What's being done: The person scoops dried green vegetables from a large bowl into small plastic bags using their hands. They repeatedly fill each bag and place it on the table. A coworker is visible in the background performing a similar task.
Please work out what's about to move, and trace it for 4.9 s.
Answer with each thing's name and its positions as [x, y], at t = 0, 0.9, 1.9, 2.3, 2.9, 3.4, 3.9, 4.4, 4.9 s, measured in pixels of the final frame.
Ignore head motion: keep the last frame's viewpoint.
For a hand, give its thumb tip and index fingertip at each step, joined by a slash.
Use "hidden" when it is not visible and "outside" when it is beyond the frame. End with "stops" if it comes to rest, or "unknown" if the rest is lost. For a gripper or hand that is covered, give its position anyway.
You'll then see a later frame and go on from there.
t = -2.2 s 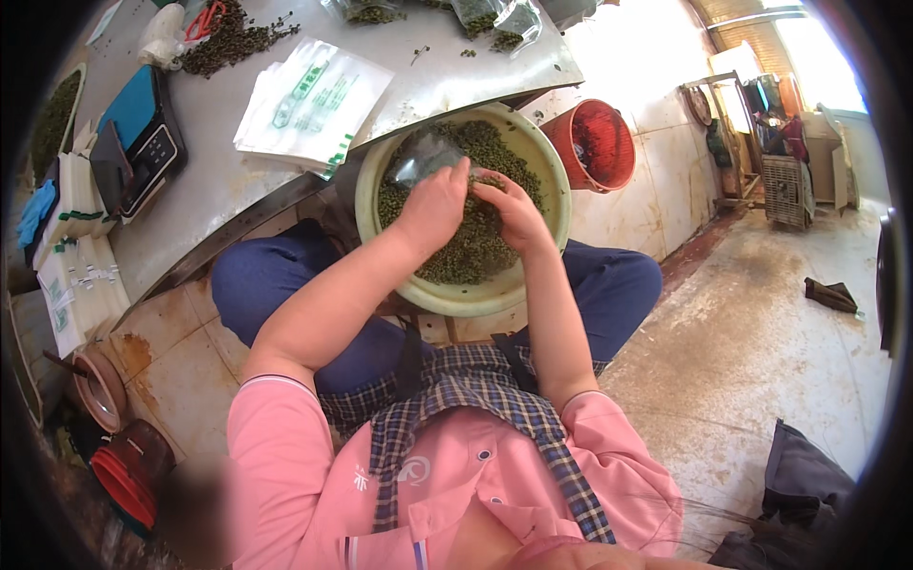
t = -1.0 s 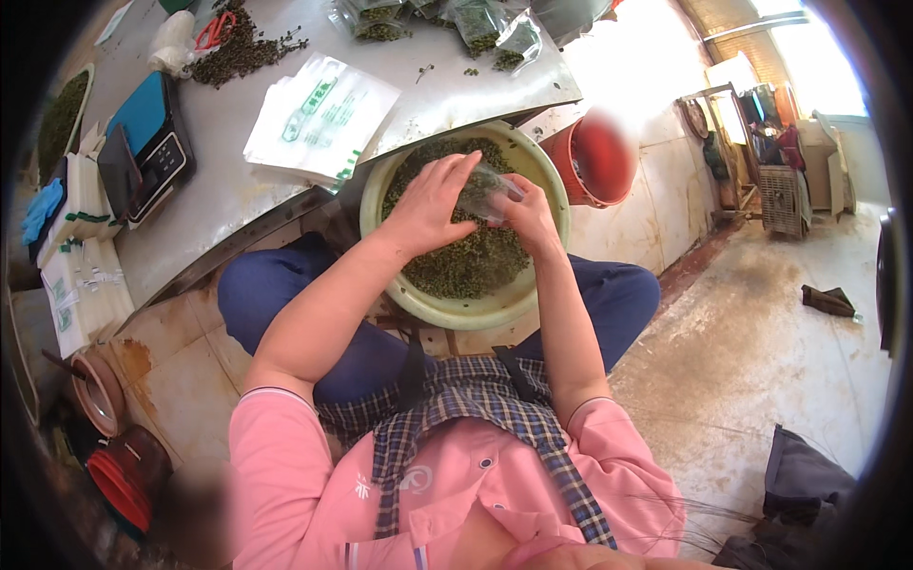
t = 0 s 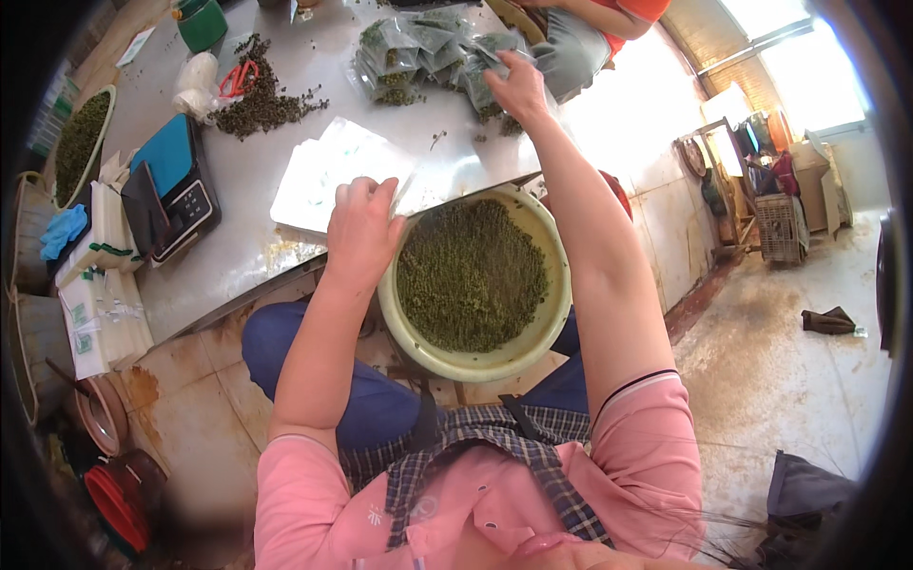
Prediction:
small clear plastic bag: [492, 71] [482, 108] stops
small clear plastic bag: [374, 168] [405, 165] [447, 234] [429, 238] [452, 233] [459, 240] [482, 253] [486, 258] [483, 245]
left hand: [389, 203]/[391, 178] [391, 186]/[394, 160] [454, 243]/[457, 232] [462, 261]/[466, 232] [466, 262]/[473, 234] [471, 261]/[480, 236] [454, 263]/[475, 221] [477, 272]/[486, 235] [481, 268]/[484, 233]
right hand: [497, 63]/[505, 44] [458, 328]/[462, 264] [474, 263]/[482, 214] [471, 258]/[480, 230] [478, 254]/[481, 231] [480, 260]/[478, 244] [499, 259]/[489, 241] [492, 281]/[483, 257] [513, 292]/[506, 259]

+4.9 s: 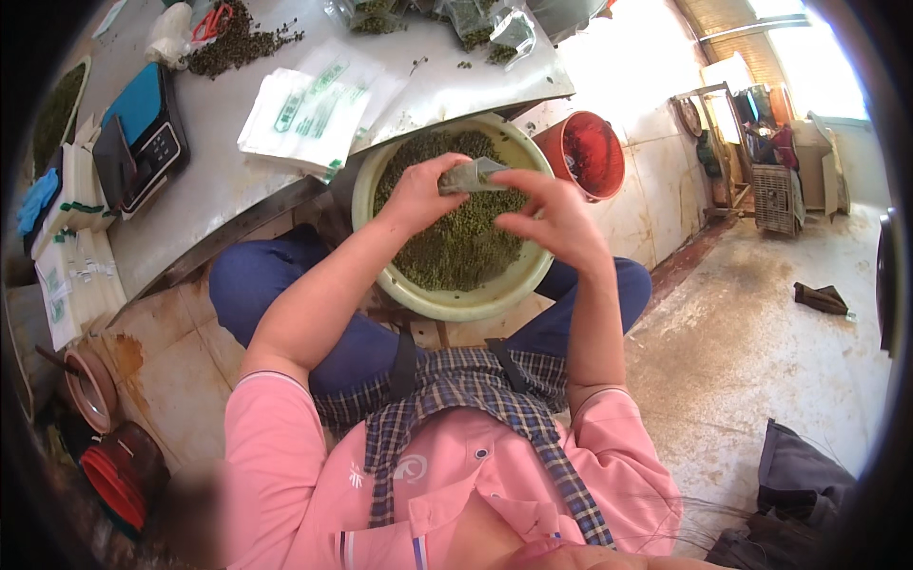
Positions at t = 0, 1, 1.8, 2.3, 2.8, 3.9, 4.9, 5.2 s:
small clear plastic bag: [471, 177] [474, 31] [474, 31] [474, 31] [474, 31] [474, 31] hidden hidden
small clear plastic bag: hidden [346, 88] [409, 158] [444, 176] [424, 173] [473, 195] outside outside
left hand: [468, 201]/[472, 164] [367, 111]/[363, 104] [403, 151]/[408, 135] [439, 180]/[443, 173] [445, 205]/[455, 170] [445, 211]/[462, 167] [376, 132]/[379, 106] [359, 119]/[362, 111]
right hand: [501, 224]/[495, 189] [429, 197]/[429, 175] [450, 225]/[448, 203] [491, 197]/[482, 157] [461, 198]/[468, 174] [493, 184]/[486, 177] outside [410, 221]/[403, 205]

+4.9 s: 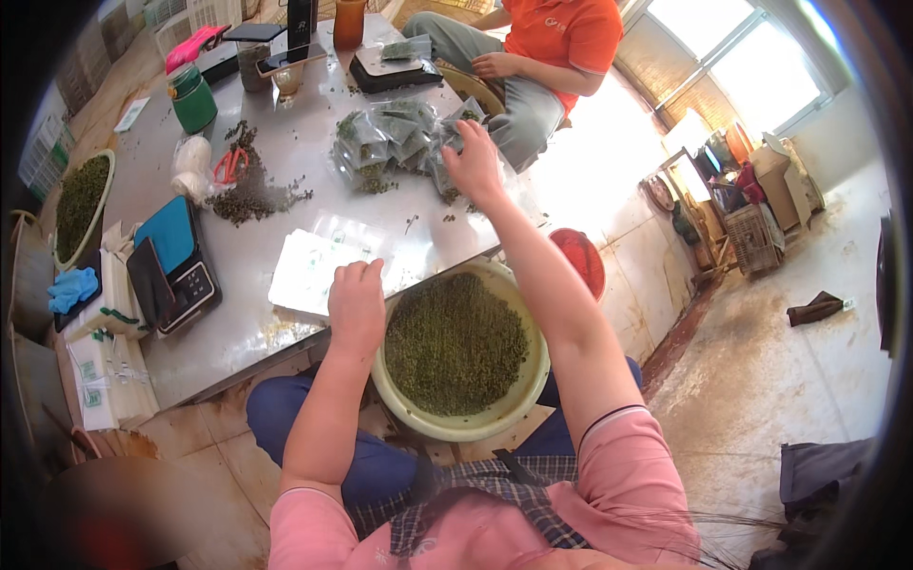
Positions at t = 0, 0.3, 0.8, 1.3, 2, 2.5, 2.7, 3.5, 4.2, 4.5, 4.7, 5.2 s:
small clear plastic bag: [349, 249] [348, 240] [373, 241] [422, 315] [427, 312] [422, 314] [429, 309] [459, 304] [465, 319] [464, 313] [468, 319] [477, 208]
left hand: [380, 286]/[380, 264] [365, 275]/[367, 268] [374, 277]/[379, 255] [415, 315]/[417, 309] [437, 317]/[440, 312] [447, 336]/[448, 307] [444, 331]/[446, 307] [455, 332]/[454, 300] [441, 331]/[454, 299] [449, 331]/[454, 296] [463, 339]/[462, 303] [422, 301]/[400, 250]
right hand: [451, 151]/[457, 134] [416, 357]/[408, 344] [453, 360]/[455, 331] [441, 352]/[437, 333] [466, 322]/[466, 304] [453, 327]/[454, 303] [457, 327]/[456, 304] [470, 353]/[475, 334] [486, 326]/[481, 303] [483, 343]/[476, 310] [478, 353]/[470, 323] [494, 233]/[484, 222]

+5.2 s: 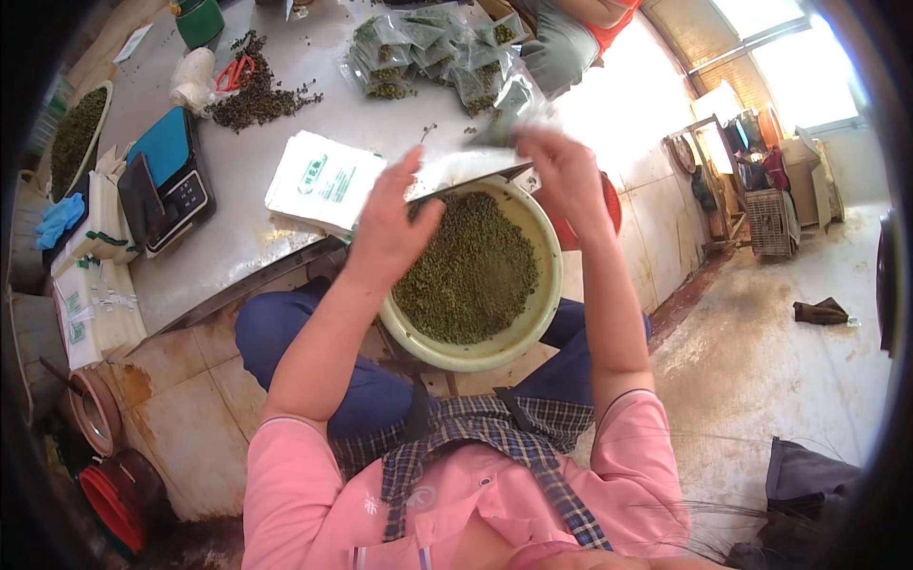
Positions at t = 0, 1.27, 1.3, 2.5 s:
small clear plastic bag: [511, 117] [480, 87] stops
small clear plastic bag: hidden [366, 172] [366, 172] [434, 212]
left hand: [439, 212]/[420, 155] [374, 171]/[383, 150] [375, 169]/[384, 148] [422, 218]/[427, 210]
right hand: [526, 147]/[515, 135] [411, 240]/[434, 203] [414, 240]/[434, 205] [478, 287]/[483, 270]

